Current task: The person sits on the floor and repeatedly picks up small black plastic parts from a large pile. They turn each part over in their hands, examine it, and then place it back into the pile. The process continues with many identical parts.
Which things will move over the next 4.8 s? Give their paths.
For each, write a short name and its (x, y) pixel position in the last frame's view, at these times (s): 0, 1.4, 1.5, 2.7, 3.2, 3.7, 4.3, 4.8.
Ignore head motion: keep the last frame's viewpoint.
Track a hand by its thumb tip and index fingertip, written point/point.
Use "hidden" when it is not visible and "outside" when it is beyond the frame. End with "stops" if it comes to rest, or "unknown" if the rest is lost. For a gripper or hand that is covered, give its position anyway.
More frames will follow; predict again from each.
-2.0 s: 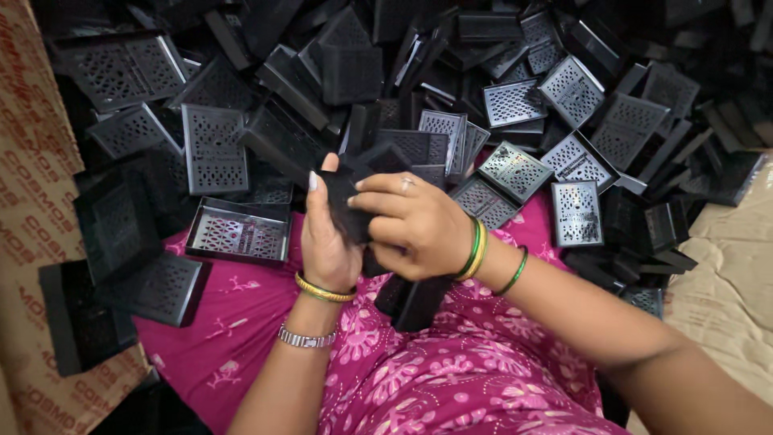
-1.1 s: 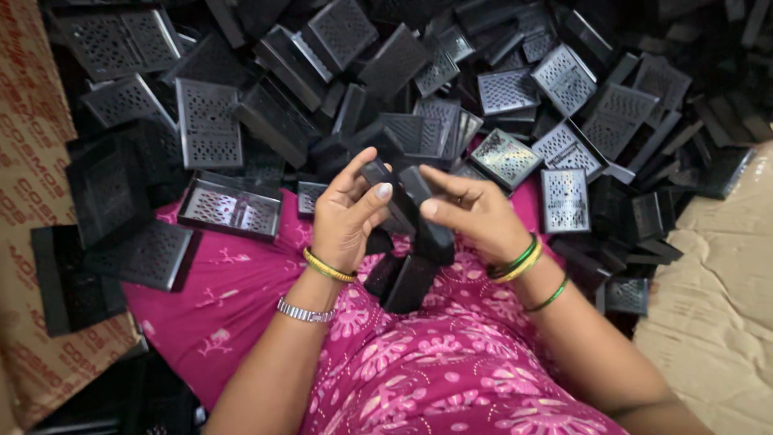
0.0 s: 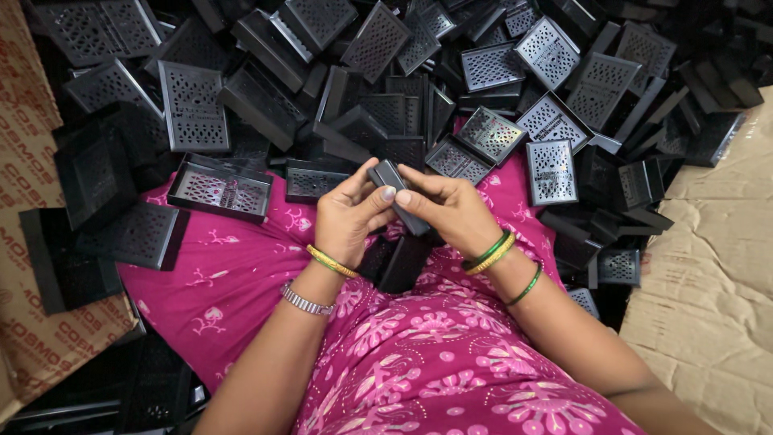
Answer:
black perforated plastic lid: hidden hidden hidden (326, 189) (347, 195) (381, 191) (394, 193) hidden
black perforated plastic tray: hidden hidden hidden (362, 97) (391, 203) (393, 187) (400, 185) (698, 150)
left hand: (386, 192)/(378, 161) (386, 193)/(400, 185) (383, 191)/(398, 182) (268, 182)/(312, 146) (321, 173)/(347, 145) (378, 190)/(362, 151) (368, 186)/(368, 160) (398, 211)/(387, 169)

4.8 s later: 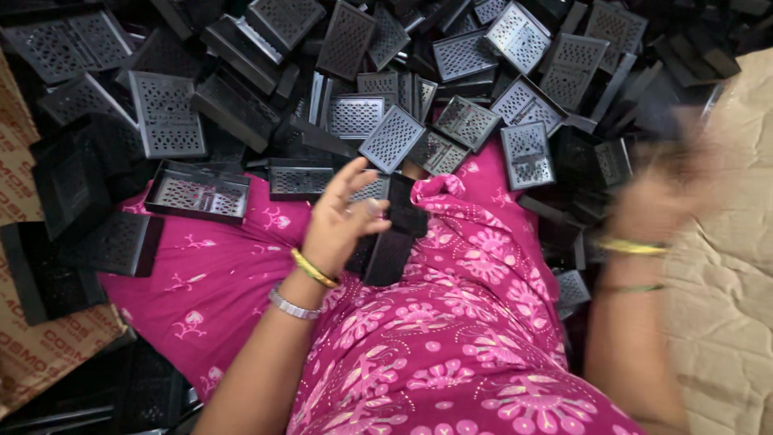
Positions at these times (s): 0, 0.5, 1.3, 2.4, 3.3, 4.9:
black perforated plastic lid: (393, 139) (393, 139) (370, 199) (368, 197) (372, 200) hidden
black perforated plastic tray: (437, 153) (437, 153) (437, 153) (385, 194) (379, 195) (676, 118)
left hand: (372, 203)/(360, 162) (328, 174)/(343, 162) (362, 193)/(346, 152) (353, 187)/(349, 157) (353, 189)/(349, 163) (364, 205)/(347, 161)
right hand: (632, 150)/(656, 122) (731, 141)/(732, 137) (387, 195)/(382, 192) (405, 212)/(394, 183) (403, 212)/(389, 189) (638, 147)/(664, 133)

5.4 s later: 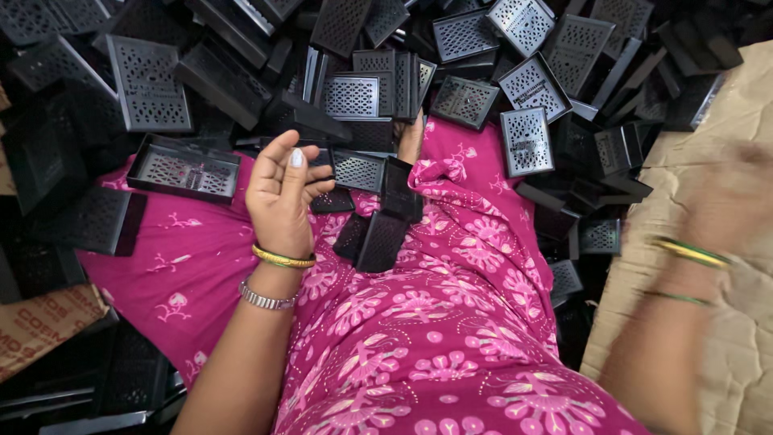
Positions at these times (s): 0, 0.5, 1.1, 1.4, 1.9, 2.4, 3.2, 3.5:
black perforated plastic lid: hidden (290, 142) (313, 157) (329, 168) (346, 169) (361, 186) (363, 184) (369, 182)
black perforated plastic tray: (402, 190) (402, 190) (392, 177) (378, 159) (368, 179) (373, 185) (377, 181) (377, 179)
left hand: (295, 156)/(294, 134) (313, 163)/(327, 157) (312, 158)/(280, 121) (330, 174)/(320, 131) (348, 180)/(332, 134) (368, 207)/(358, 152) (365, 188)/(349, 144) (370, 200)/(355, 147)
right hand: (686, 151)/(712, 150) (368, 148)/(376, 144) (369, 208)/(377, 198) (410, 168)/(414, 142) (392, 201)/(381, 166) (391, 215)/(382, 173) (399, 208)/(388, 171) (391, 217)/(383, 174)

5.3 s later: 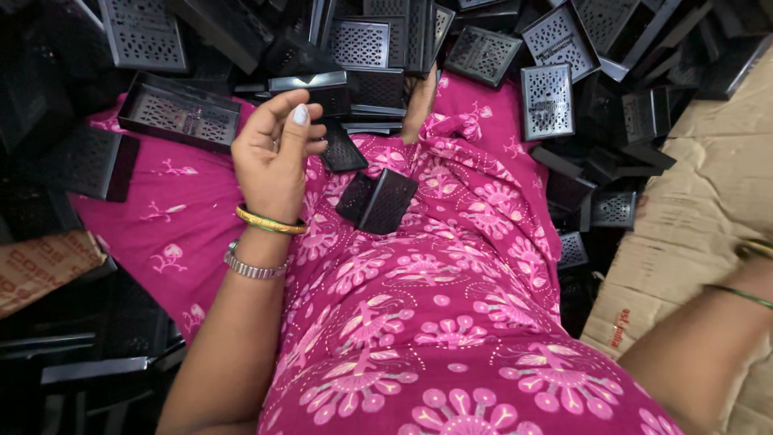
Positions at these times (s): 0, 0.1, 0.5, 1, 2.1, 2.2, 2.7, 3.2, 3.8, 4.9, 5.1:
black perforated plastic tray: (388, 202) (388, 202) (381, 182) (326, 121) (407, 143) (423, 134) (453, 156) (430, 152) (413, 145) hidden hidden
black perforated plastic lid: hidden hidden hidden (253, 120) (384, 155) (386, 147) (405, 144) (408, 157) (396, 152) hidden hidden
black perforated plastic tray: (547, 101) (547, 101) (547, 101) (547, 101) (547, 101) (547, 101) (547, 101) (547, 101) (547, 101) (547, 101) (542, 81)
left hand: (299, 110)/(302, 93) (302, 112)/(307, 96) (311, 121)/(321, 114) (226, 105)/(226, 73) (387, 153)/(365, 97) (392, 149)/(365, 91) (413, 156)/(389, 99) (408, 153)/(388, 107) (403, 163)/(383, 104) (365, 117)/(360, 104) (391, 91)/(392, 65)

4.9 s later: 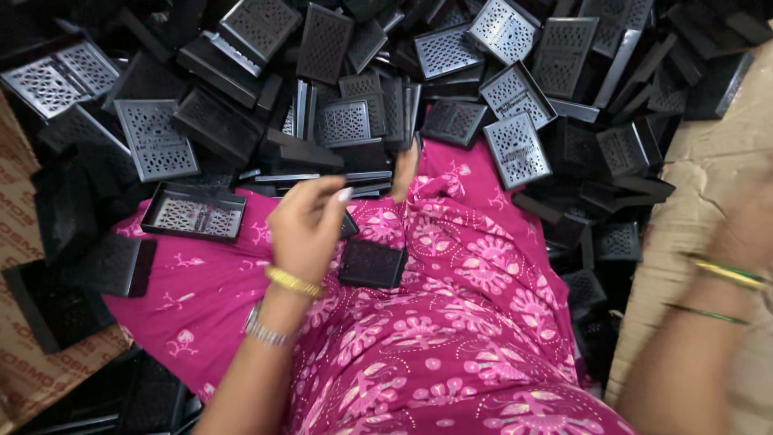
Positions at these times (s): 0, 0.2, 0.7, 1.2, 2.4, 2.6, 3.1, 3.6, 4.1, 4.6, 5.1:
black perforated plastic tray: (517, 150) (509, 138) (484, 148) (415, 202) (404, 228) (426, 227) hidden hidden hidden hidden hidden
black perforated plastic lid: (360, 156) (362, 151) (370, 169) (383, 238) (393, 237) (417, 236) hidden hidden hidden hidden hidden
black perforated plastic lid: (345, 224) (345, 224) (345, 224) (345, 224) (345, 224) (345, 224) (345, 224) (318, 219) (244, 208) (311, 220) (331, 232)
black perforated plastic tray: (372, 265) (372, 265) (372, 265) (372, 265) (372, 265) (372, 265) (372, 265) (372, 265) (372, 237) (345, 209) (371, 206)
left hand: (343, 195)/(338, 184) (372, 162)/(369, 141) (352, 156)/(345, 130) (401, 236)/(392, 195) (415, 248)/(388, 193) (410, 247)/(391, 196) (387, 230)/(376, 207) (322, 221)/(299, 218) (263, 207)/(253, 200) (318, 204)/(311, 171) (327, 207)/(326, 172)
right hand: (698, 154)/(741, 133) (493, 170)/(539, 121) (473, 181)/(492, 128) (423, 216)/(410, 172) (416, 252)/(398, 217) (434, 228)/(421, 208) unknown

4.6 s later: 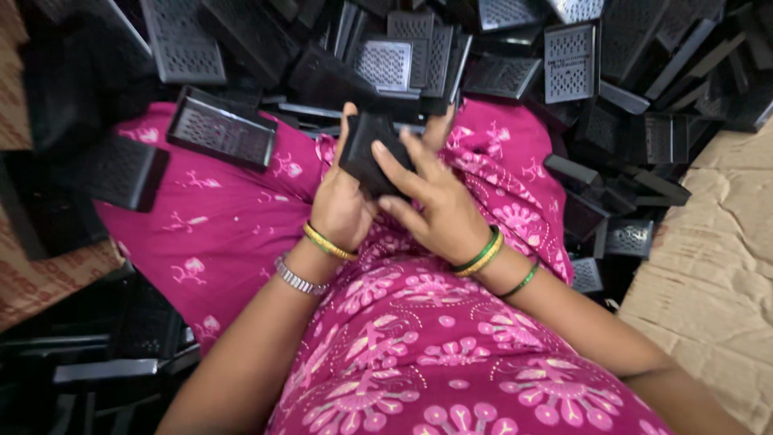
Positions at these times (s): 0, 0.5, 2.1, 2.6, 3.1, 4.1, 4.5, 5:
black perforated plastic lid: (362, 155) (385, 171) (469, 210) hidden hidden hidden hidden hidden
black perforated plastic tray: (380, 155) (410, 156) (477, 199) hidden hidden hidden hidden hidden
black perforated plastic lid: hidden hidden hidden hidden hidden (260, 64) (259, 68) (294, 66)
black perforated plastic tray: (331, 82) (331, 82) (331, 82) (331, 82) (331, 82) (328, 72) (326, 67) (351, 44)
left hand: (358, 143)/(350, 106) (370, 147)/(370, 109) (456, 205)/(460, 182) (429, 180)/(429, 151) (342, 95)/(347, 94) (226, 69)/(247, 40) (209, 68)/(206, 31) (256, 62)/(257, 26)
right hand: (387, 204)/(385, 150) (410, 202)/(420, 142) (495, 203)/(492, 174) unknown

